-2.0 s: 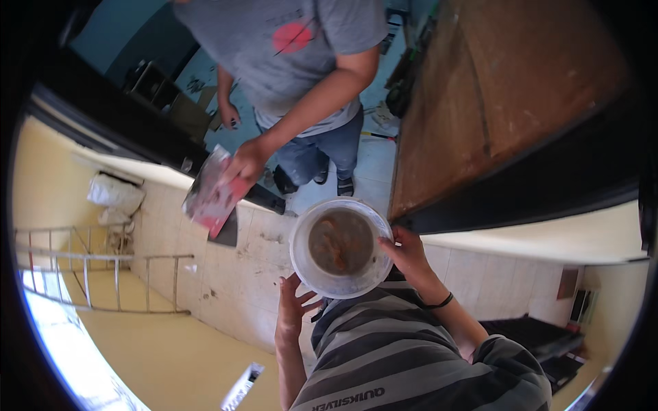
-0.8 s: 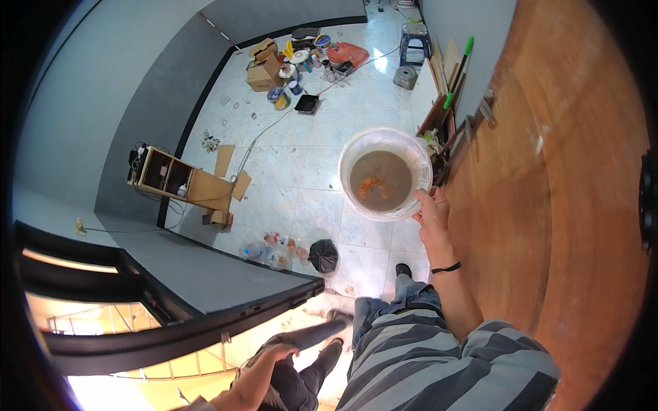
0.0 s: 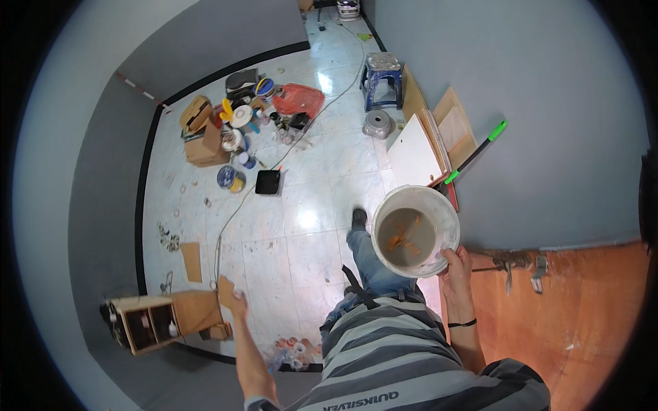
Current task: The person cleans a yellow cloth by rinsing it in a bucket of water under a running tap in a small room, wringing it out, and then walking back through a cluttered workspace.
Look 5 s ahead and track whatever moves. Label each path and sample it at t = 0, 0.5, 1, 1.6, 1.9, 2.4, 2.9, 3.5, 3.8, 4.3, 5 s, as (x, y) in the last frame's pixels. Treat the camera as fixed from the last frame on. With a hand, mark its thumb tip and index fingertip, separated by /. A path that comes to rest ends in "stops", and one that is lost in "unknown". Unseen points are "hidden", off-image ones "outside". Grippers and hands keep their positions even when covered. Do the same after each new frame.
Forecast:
translucent white plastic bucket: (414, 232) (379, 70) (368, 14) outside outside outside outside outside outside (274, 7) (294, 0)
yellow-orange cloth: (399, 239) (367, 70) (361, 15) outside outside outside outside outside hidden hidden hidden
black bucket with paint roller: hidden hidden hidden hidden hidden (254, 8) (254, 8) (254, 8) (254, 8) (254, 8) (266, 31)
left hand: (242, 290)/(234, 288) (278, 218)/(267, 222) (269, 117)/(263, 119) (288, 31)/(283, 35) (292, 47)/(289, 53) (311, 24)/(310, 30) (356, 3)/(363, 7) outside/(321, 4) outside (279, 0)/(280, 7) outside
right hand: (445, 249)/(448, 250) (403, 78)/(405, 76) (380, 15)/(383, 17) outside outside outside outside outside outside (273, 3)/(276, 3) (277, 29)/(277, 31)

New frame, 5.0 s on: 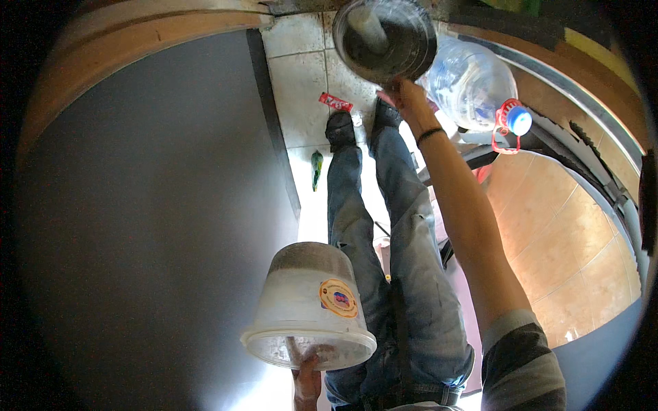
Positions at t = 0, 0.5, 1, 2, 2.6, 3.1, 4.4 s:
translucent white plastic bucket: (308, 306) (287, 279) (299, 261) (305, 289) (346, 273) hidden hidden
black bucket with paint roller: (385, 39) (417, 168) (495, 222) (503, 162) (544, 197) hidden hidden
left hand: (319, 358)/(296, 332) (305, 339)/(289, 309) (305, 330)/(297, 307) (329, 340)/(299, 304) (345, 393)/(284, 315) unknown
right hand: (402, 79)/(398, 75) (423, 190)/(416, 192) (458, 231)/(457, 226) (486, 179)/(485, 175) (481, 215)/(473, 214) (577, 84)/(563, 83) unknown

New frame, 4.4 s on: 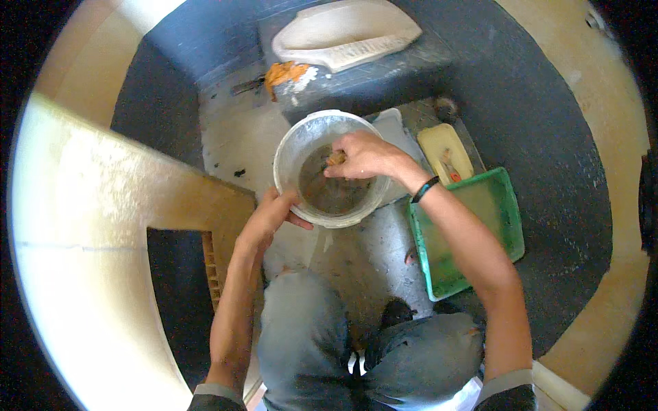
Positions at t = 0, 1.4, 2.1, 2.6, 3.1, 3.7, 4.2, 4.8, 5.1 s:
translucent white plastic bucket: (332, 170) (301, 255) stops
yellow-orange cloth: (336, 159) hidden (264, 250) (280, 254) (268, 233) (279, 185) (299, 166) (312, 167) (243, 182)
left hand: (300, 194)/(309, 190) (265, 245)/(293, 255) (255, 246)/(266, 252) (263, 237)/(286, 238) (268, 220)/(278, 229) (288, 183)/(279, 182) (303, 170)/(316, 179) (300, 183)/(293, 173) (243, 203)/(228, 195)
right hand: (338, 172)/(350, 163) (245, 256)/(269, 247) (284, 208)/(273, 245) (275, 198)/(264, 227) (260, 200)/(256, 204) (250, 149)/(270, 156) (287, 124)/(284, 140) (297, 134)/(307, 137) (318, 277)/(311, 256)

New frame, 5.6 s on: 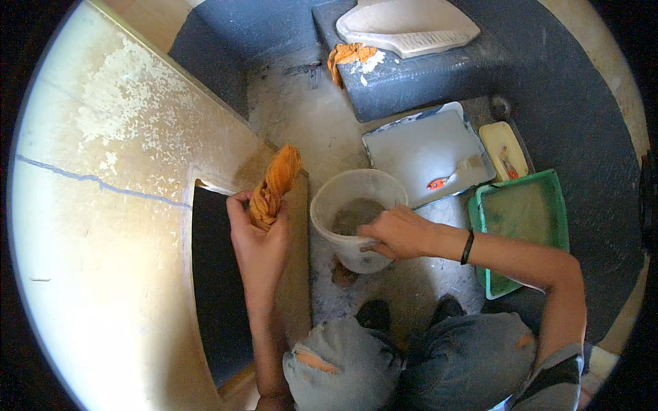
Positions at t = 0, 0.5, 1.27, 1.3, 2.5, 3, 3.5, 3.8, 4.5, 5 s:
translucent white plastic bucket: (359, 219) (326, 147) (278, 33) (285, 28) (548, 103) (555, 118) (546, 111) (540, 117) (556, 119) (519, 103)
yellow-orange cloth: (275, 187) (269, 194) (302, 199) (305, 199) (493, 105) (518, 135) (515, 122) (512, 121) (508, 114) (466, 97)
left hand: (282, 202)/(259, 194) (283, 216)/(255, 202) (314, 220)/(283, 201) (317, 220)/(285, 197) (522, 114)/(500, 105) (554, 127)/(522, 123) (550, 116)/(515, 115) (550, 116)/(515, 109) (525, 130)/(511, 109) (493, 117)/(483, 95)
right hand: (368, 244)/(370, 232) (298, 110)/(326, 106) (342, 5)/(326, 16) (348, 2)/(329, 11) unknown

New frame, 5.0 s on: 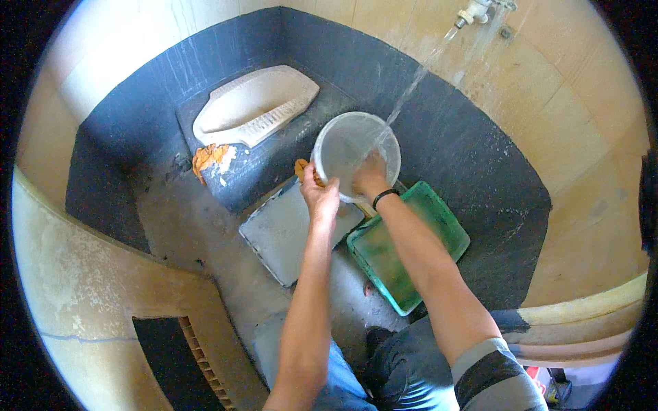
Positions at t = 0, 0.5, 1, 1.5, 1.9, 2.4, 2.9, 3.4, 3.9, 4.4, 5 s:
translucent white plastic bucket: (356, 156) (369, 160) (363, 163) (324, 147) (339, 152) (385, 181) (361, 180) (379, 170) (322, 182) (348, 174) (337, 178)
yellow-orange cloth: (306, 171) (318, 166) (309, 150) (265, 161) (294, 171) (328, 184) (302, 185) (319, 167) (272, 179) (292, 182) (247, 197)
left hand: (336, 178)/(323, 161) (342, 179)/(328, 160) (328, 176)/(319, 153) (308, 162)/(284, 152) (325, 178)/(311, 176) (347, 195)/(336, 171) (329, 196)/(321, 171) (329, 188)/(320, 165) (291, 185)/(287, 170) (313, 183)/(311, 173) (307, 190)/(304, 182)
right hand: (340, 190)/(345, 180) (352, 186)/(359, 179) (339, 185)/(346, 171) (349, 189)/(346, 185) (348, 197)/(348, 194) (346, 186)/(344, 180) (336, 202)/(336, 182) (347, 190)/(349, 177) (335, 229)/(342, 217) (328, 217)/(328, 213) (337, 205)/(347, 204)

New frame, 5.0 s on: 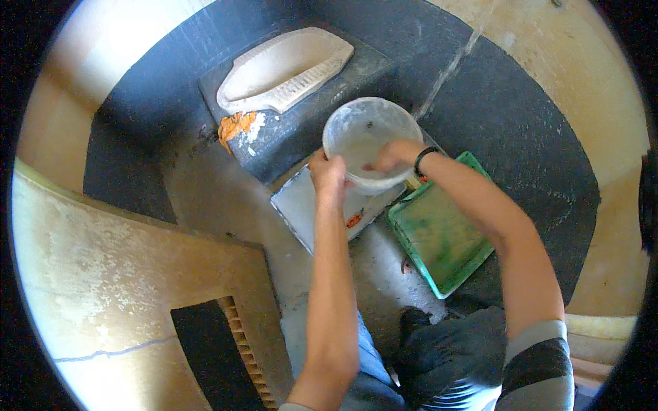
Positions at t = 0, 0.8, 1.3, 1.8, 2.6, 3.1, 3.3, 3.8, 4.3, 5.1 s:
translucent white plastic bucket: (372, 145) (250, 279) (252, 260) (334, 273) (430, 215) (440, 237) (438, 243) (466, 197) (469, 190) (469, 190)
yellow-orange cloth: (270, 171) (179, 214) (172, 221) (146, 222) hidden hidden hidden (421, 122) (406, 109) (377, 154)
left hand: (339, 159)/(335, 150) (202, 200)/(200, 212) (180, 218)/(162, 195) (144, 238)/(128, 224) (184, 40)/(204, 40) (316, 86)/(331, 91) (356, 102)/(368, 101) (402, 108)/(399, 106) (408, 110)/(397, 90) (369, 137)/(367, 123)
right hand: (372, 175)/(383, 173) (256, 242)/(271, 208) (218, 214)/(237, 181) (331, 169)/(343, 151) (390, 167)/(396, 155) (398, 172)/(402, 160) (398, 166)/(403, 153) (390, 169)/(393, 158) (401, 148)/(415, 129) (387, 126)/(391, 125)

